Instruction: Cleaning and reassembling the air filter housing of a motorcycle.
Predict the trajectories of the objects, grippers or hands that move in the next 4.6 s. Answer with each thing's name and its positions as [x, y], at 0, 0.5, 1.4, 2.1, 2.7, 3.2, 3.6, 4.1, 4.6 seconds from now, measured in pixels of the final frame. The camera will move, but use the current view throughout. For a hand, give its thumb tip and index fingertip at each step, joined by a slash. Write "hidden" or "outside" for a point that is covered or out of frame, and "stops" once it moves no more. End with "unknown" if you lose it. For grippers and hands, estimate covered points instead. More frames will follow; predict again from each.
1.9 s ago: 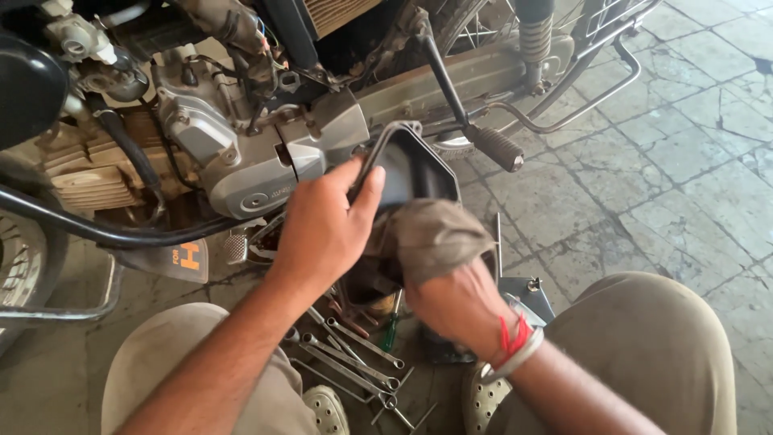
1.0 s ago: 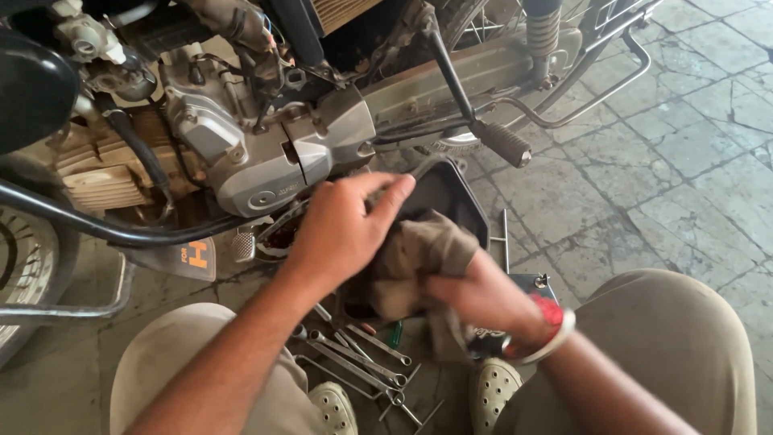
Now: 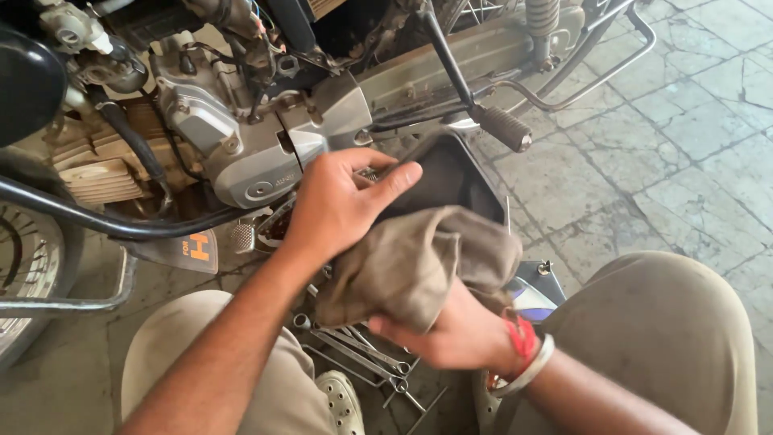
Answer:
black plastic air filter cover: [429, 196] [401, 184] [396, 175] [385, 159] [388, 148] [393, 129] [402, 129] [393, 136] [371, 161]
brown cleaning rag: [417, 266] [537, 216] [456, 228] [434, 227] [446, 218] [379, 306] [368, 289] [398, 286] [450, 248]
left hand: [415, 170]/[399, 169] [380, 146]/[370, 143] [369, 135]/[364, 143] [347, 119]/[340, 134] [330, 111]/[332, 129] [319, 103]/[317, 118] [337, 110]/[330, 117] [319, 108]/[321, 128] [324, 115]/[316, 133]
right hand: [374, 327]/[364, 292] [581, 212]/[574, 239] [456, 239]/[438, 203] [416, 269]/[402, 230] [418, 261]/[409, 217] [383, 310]/[350, 301] [353, 317]/[329, 295] [324, 314]/[356, 304] [399, 259]/[407, 248]

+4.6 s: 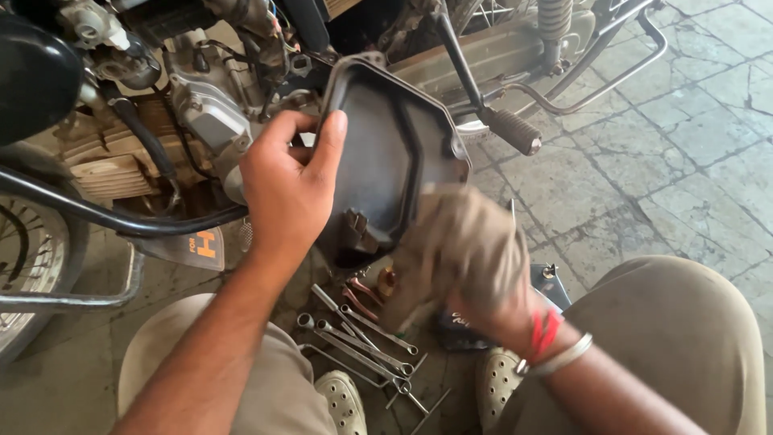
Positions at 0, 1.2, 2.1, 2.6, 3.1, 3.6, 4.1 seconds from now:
black plastic air filter cover: [380, 163] [364, 177] [360, 184] [344, 175] [395, 155] [436, 176] [408, 144]
brown cleaning rag: [459, 251] [451, 226] [531, 168] [430, 298] [441, 263] [480, 195] [413, 255]
left hand: [335, 116]/[325, 134] [312, 118]/[305, 138] [302, 113]/[320, 174] [277, 103]/[309, 151] [336, 124]/[370, 161] [425, 179]/[445, 205] [387, 144]/[401, 189]
right hand: [408, 262]/[417, 251] [434, 239]/[425, 220] [505, 186]/[493, 159] [452, 347]/[427, 295] [401, 290]/[393, 269] [453, 170]/[459, 149] [388, 272]/[391, 240]

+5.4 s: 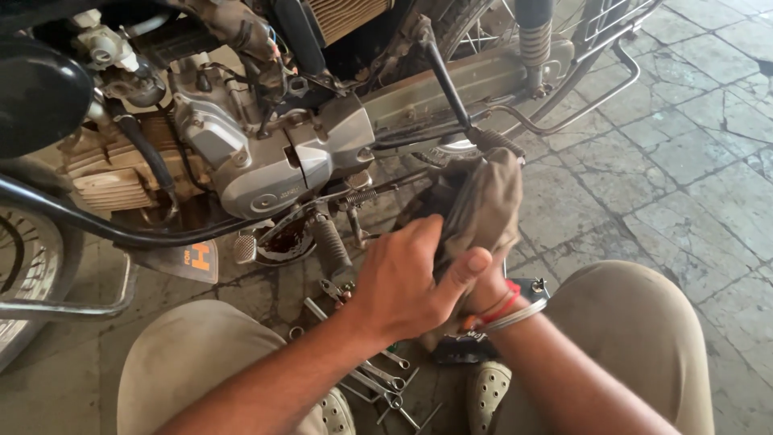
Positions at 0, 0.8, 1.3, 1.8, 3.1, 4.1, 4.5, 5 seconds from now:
black plastic air filter cover: [449, 211] [449, 196] [432, 194] [414, 193] [408, 224] [344, 178] [335, 176] [357, 171]
brown cleaning rag: [489, 211] [481, 235] [491, 210] [468, 223] [460, 198] [432, 227] [415, 221] [432, 216]
left hand: [483, 264]/[433, 254] [417, 205]/[412, 253] [431, 221]/[427, 246] [368, 167]/[376, 210] [384, 167]/[417, 181] [257, 118]/[297, 121] [265, 112]/[305, 117] [272, 107]/[309, 104]
right hand: [498, 172]/[484, 169] [430, 236]/[426, 215] [451, 203]/[464, 180] [469, 160]/[482, 140] [454, 162]/[461, 133] [412, 261]/[412, 199] [386, 286]/[392, 220] [442, 214]/[442, 194]

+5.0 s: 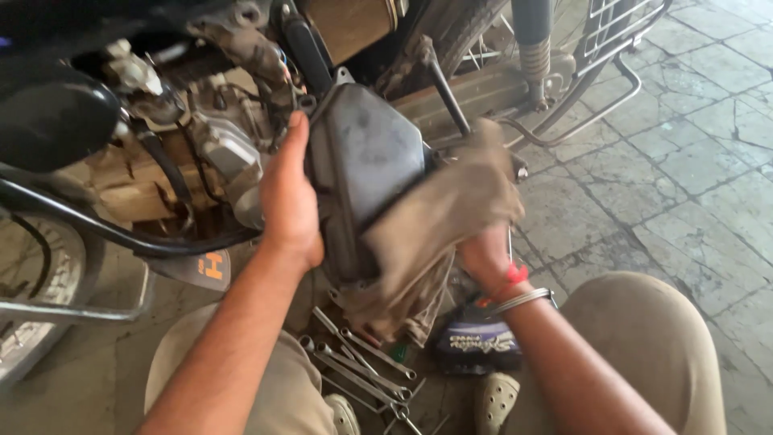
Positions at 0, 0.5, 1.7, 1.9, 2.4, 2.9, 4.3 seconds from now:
black plastic air filter cover: [368, 179] [365, 176] [434, 184] [423, 176] [355, 143] [345, 150] [399, 198]
brown cleaning rag: [441, 224] [501, 211] [463, 254] [467, 253] [417, 300] [449, 274] [490, 242]
left hand: [290, 120]/[324, 117] [268, 115]/[319, 117] [390, 188]/[379, 226] [359, 172]/[359, 221] [239, 120]/[297, 104] [204, 120]/[267, 97] [329, 139]/[375, 167]
right hand: [451, 222]/[451, 202] [473, 233]/[478, 203] [432, 257]/[451, 220] [429, 274]/[444, 236] [409, 271]/[420, 220] [418, 233]/[427, 192] [483, 199]/[480, 170]

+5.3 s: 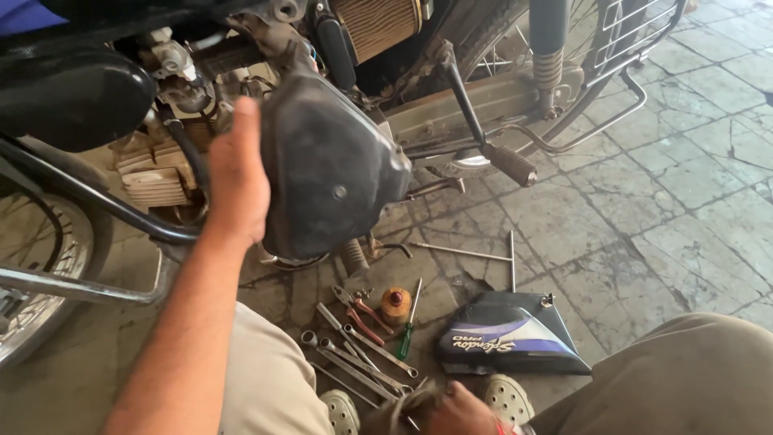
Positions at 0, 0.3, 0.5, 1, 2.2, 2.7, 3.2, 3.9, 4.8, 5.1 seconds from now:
black plastic air filter cover: [329, 169] [392, 244] [408, 242] [434, 58] [400, 68] [397, 67] [391, 69] [376, 64] [387, 63] [385, 57]
left hand: [236, 106]/[285, 129] [391, 173]/[373, 213] [428, 169]/[420, 198] [388, 91]/[351, 73] [390, 101]/[334, 92] [391, 99]/[333, 89] [388, 100]/[328, 93] [380, 105]/[331, 97] [315, 117]/[305, 113] [313, 125]/[295, 123]
right hand: [456, 415]/[460, 401] [441, 287]/[475, 209] [434, 235]/[444, 176] [490, 46]/[493, 22] [447, 46]/[478, 24] [444, 46]/[482, 30] [439, 52]/[471, 56] [360, 23]/[392, 75] [377, 41]/[396, 74] [378, 36]/[395, 64]

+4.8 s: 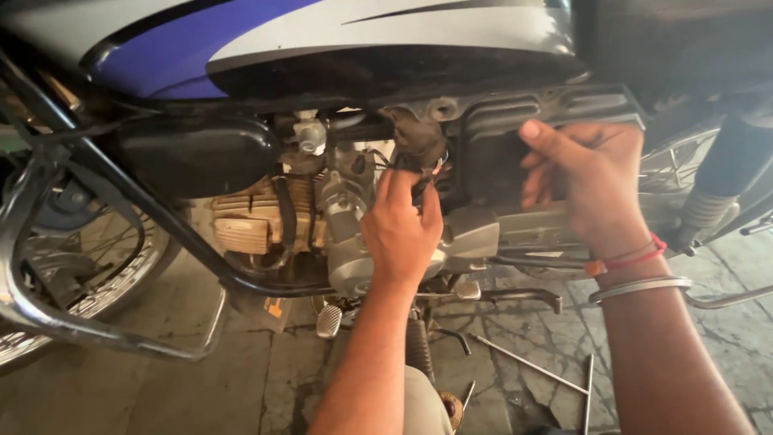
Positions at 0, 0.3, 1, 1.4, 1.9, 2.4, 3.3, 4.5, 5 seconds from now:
green-handled screwdriver: [466, 405] [466, 405] [466, 405] [466, 405] [466, 405] [466, 405] [452, 388] [666, 401] [651, 379]
left hand: [431, 181]/[423, 175] [426, 188]/[409, 182] [531, 210]/[500, 239] [514, 192]/[501, 224] [513, 192]/[495, 225] [508, 199]/[492, 229] [467, 236]/[451, 229] [397, 336]/[387, 330] [387, 332]/[376, 320]
right hand: [530, 128]/[537, 163] [535, 125]/[542, 155] [545, 101]/[549, 149] [636, 107]/[632, 106] [582, 96]/[624, 55] [531, 256]/[546, 251] [436, 407]/[452, 409] [659, 420]/[655, 397] [641, 410]/[646, 390]

